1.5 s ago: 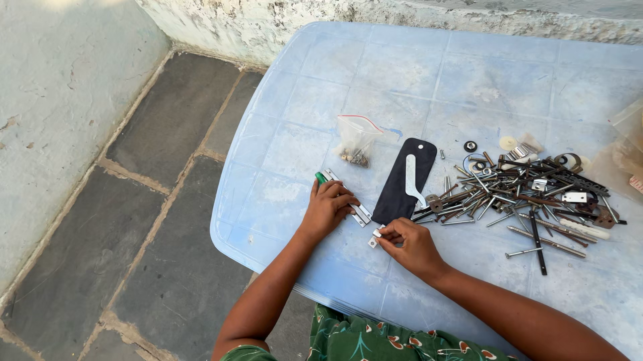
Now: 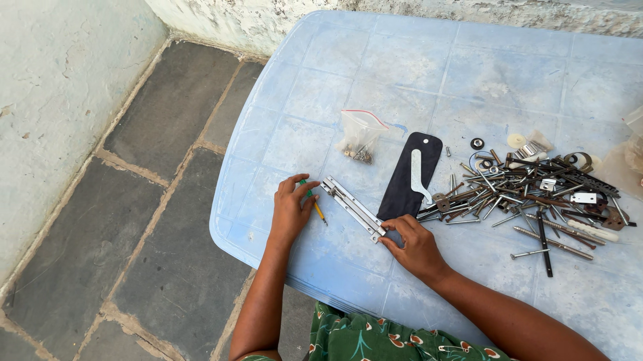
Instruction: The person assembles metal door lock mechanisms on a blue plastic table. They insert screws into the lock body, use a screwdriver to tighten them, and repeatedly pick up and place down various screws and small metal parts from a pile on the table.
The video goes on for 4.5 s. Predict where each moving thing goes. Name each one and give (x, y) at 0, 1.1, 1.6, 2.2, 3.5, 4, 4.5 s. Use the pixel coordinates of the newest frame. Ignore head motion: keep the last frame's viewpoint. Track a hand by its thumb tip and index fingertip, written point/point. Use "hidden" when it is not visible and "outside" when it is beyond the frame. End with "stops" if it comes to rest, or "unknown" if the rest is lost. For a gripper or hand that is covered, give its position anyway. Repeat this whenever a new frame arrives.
left hand: (316, 198)/(318, 183) (335, 199)/(321, 182) (342, 205)/(331, 189) (371, 219)/(333, 179) (372, 233)/(333, 183) stops

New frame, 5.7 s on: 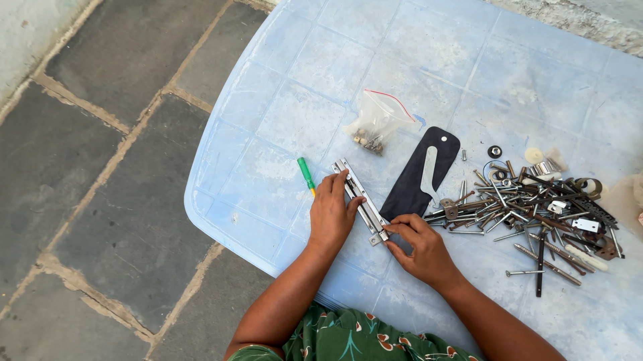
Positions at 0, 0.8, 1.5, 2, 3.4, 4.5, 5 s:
left hand: (364, 200)/(344, 170) (348, 184)/(341, 169) (345, 181)/(342, 174) (343, 180)/(339, 174) (347, 179)/(344, 171) (355, 187)/(353, 179) (359, 190)/(354, 179)
right hand: (387, 245)/(386, 227) (388, 236)/(381, 215) (389, 238)/(382, 217) (389, 237)/(393, 219) (386, 239)/(383, 217) stops

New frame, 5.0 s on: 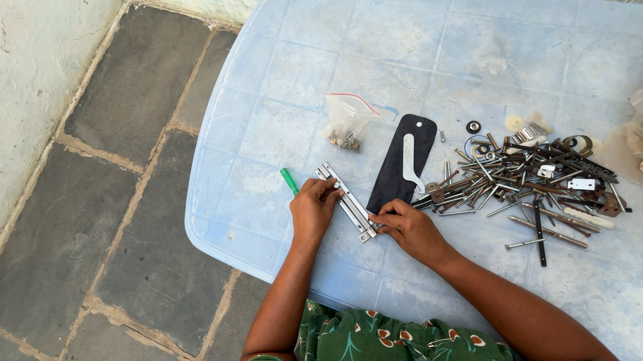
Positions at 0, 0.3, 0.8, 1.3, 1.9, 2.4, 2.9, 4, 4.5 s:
silver tower bolt latch: (345, 199) (346, 199) (346, 201) (348, 197) (337, 187) stops
silver U-shaped keeper bracket: (368, 235) (368, 234) (368, 235) (369, 235) (376, 238) (382, 242) stops
left hand: (340, 191)/(334, 181) (340, 198)/(334, 181) (339, 191)/(335, 185) (333, 185)/(332, 181) (324, 177)/(322, 170) (344, 190)/(340, 174) (341, 188)/(330, 173) (335, 184)/(328, 174) (337, 184)/(331, 172)
right hand: (379, 232)/(369, 216) (383, 228)/(370, 216) (381, 232)/(371, 218) (381, 235)/(372, 217) (383, 241)/(380, 229) (540, 198)/(544, 190) (510, 200)/(520, 189) (451, 269)/(435, 261) (458, 232)/(461, 213)

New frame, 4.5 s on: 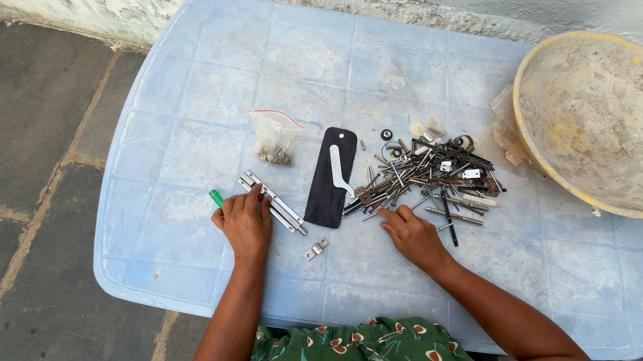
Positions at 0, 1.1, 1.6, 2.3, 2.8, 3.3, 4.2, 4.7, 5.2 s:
left hand: (266, 198)/(259, 186) (254, 192)/(251, 188) (257, 193)/(253, 190) (259, 192)/(255, 190) (263, 194)/(258, 191) (269, 193)/(259, 189) (267, 192)/(259, 191) (266, 193)/(260, 190) (258, 193)/(254, 188)
right hand: (382, 229)/(382, 212) (327, 224)/(319, 205) (322, 227)/(321, 214) (319, 227)/(322, 212) (320, 222)/(323, 211) (319, 229)/(319, 210) (319, 228)/(321, 212) (319, 228)/(323, 213) (324, 229)/(326, 218)

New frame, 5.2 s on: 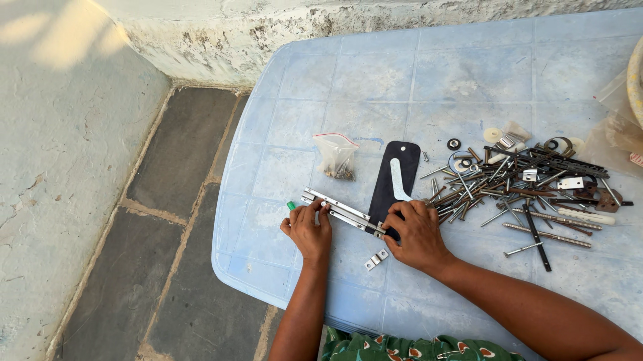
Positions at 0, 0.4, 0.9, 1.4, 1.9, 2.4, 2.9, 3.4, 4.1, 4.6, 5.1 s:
silver tower bolt latch: (337, 210) (330, 211) (327, 217) (330, 225) (399, 255) (398, 265) (328, 223) (309, 220) stops
small silver latch catch: (380, 230) (386, 212) (383, 215) (396, 208) stops
flat black metal strip: (537, 239) (537, 239) (537, 239) (537, 239) (537, 239) (537, 239) (537, 239) (537, 239) (537, 239) (537, 239) (525, 226)
left hand: (324, 206)/(321, 202) (321, 207)/(317, 200) (325, 210)/(321, 202) (335, 217)/(334, 211) (400, 238)/(372, 198) (379, 224)/(379, 196) (321, 197)/(308, 176) (295, 192)/(292, 185) (319, 193)/(318, 179) (403, 213)/(399, 191) (380, 262)/(373, 252)
right hand: (385, 241)/(386, 230) (390, 224)/(393, 213) (368, 247)/(370, 206) (367, 255)/(375, 198) (387, 275)/(382, 195) (386, 265)/(382, 215) (399, 223)/(404, 172) (393, 228)/(386, 209) (387, 227)/(381, 217) (489, 177)/(484, 171) (516, 230)/(527, 213)

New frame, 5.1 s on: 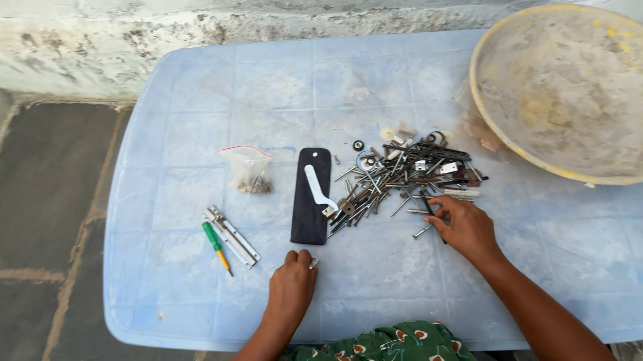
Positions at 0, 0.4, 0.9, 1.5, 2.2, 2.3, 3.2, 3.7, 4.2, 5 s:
flat black metal strip: (432, 216) (432, 211) (456, 195) (416, 206) (357, 210) (355, 210) (344, 208) (343, 207) (344, 209) (211, 250)
long steel rod: (426, 212) (426, 212) (426, 212) (426, 212) (426, 212) (426, 212) (421, 200) (418, 198) (421, 172) (236, 243)
left hand: (315, 271)/(307, 262) (340, 216)/(337, 207) (361, 212)/(359, 203) (409, 224)/(406, 216) (361, 222)/(363, 217) (359, 222)/(361, 217) (349, 218)/(349, 211) (349, 218)/(349, 210) (349, 221)/(348, 214) (223, 257)/(212, 250)
right hand: (426, 220)/(432, 204) (430, 219)/(430, 198) (456, 193)/(464, 177) (435, 232)/(438, 213) (447, 195)/(441, 180) (436, 216)/(433, 204) (426, 191)/(426, 188) (433, 200)/(435, 184) (430, 185)/(432, 174) (259, 260)/(248, 243)

